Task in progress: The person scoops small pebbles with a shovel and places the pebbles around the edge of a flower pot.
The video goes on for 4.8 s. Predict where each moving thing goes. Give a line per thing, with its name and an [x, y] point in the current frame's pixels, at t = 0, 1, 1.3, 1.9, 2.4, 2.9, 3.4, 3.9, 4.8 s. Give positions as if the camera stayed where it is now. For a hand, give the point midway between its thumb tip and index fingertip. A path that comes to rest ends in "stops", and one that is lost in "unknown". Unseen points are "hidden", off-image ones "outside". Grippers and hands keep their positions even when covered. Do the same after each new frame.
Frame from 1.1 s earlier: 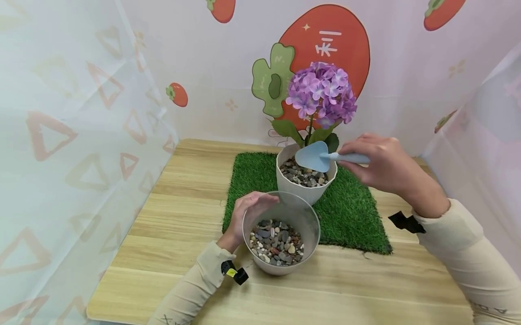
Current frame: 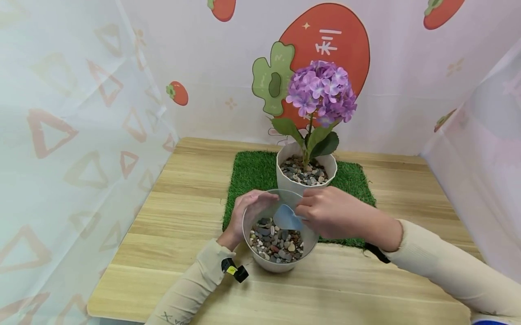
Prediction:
light blue shovel: [291, 218] [280, 239] [281, 237] [292, 223] [315, 205] [342, 187] [364, 170] [365, 171] [363, 163]
scoop of small pebbles: hidden hidden [266, 247] [265, 232] [285, 206] [311, 183] [335, 164] [340, 168] hidden
right hand: [302, 217] [279, 236] [283, 236] [305, 217] [332, 201] [363, 185] [382, 173] [379, 171] [374, 161]

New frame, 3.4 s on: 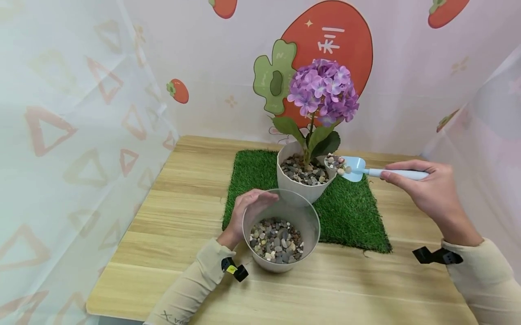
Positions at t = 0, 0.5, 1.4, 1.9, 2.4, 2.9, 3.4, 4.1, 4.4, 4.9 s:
light blue shovel: [366, 171] [367, 172] [365, 163] [358, 159] [374, 154] [390, 157] [401, 165] [406, 187] [401, 193] [396, 199]
right hand: [384, 173] [381, 171] [376, 162] [369, 159] [388, 157] [404, 161] [412, 172] [414, 190] [409, 197] [399, 207]

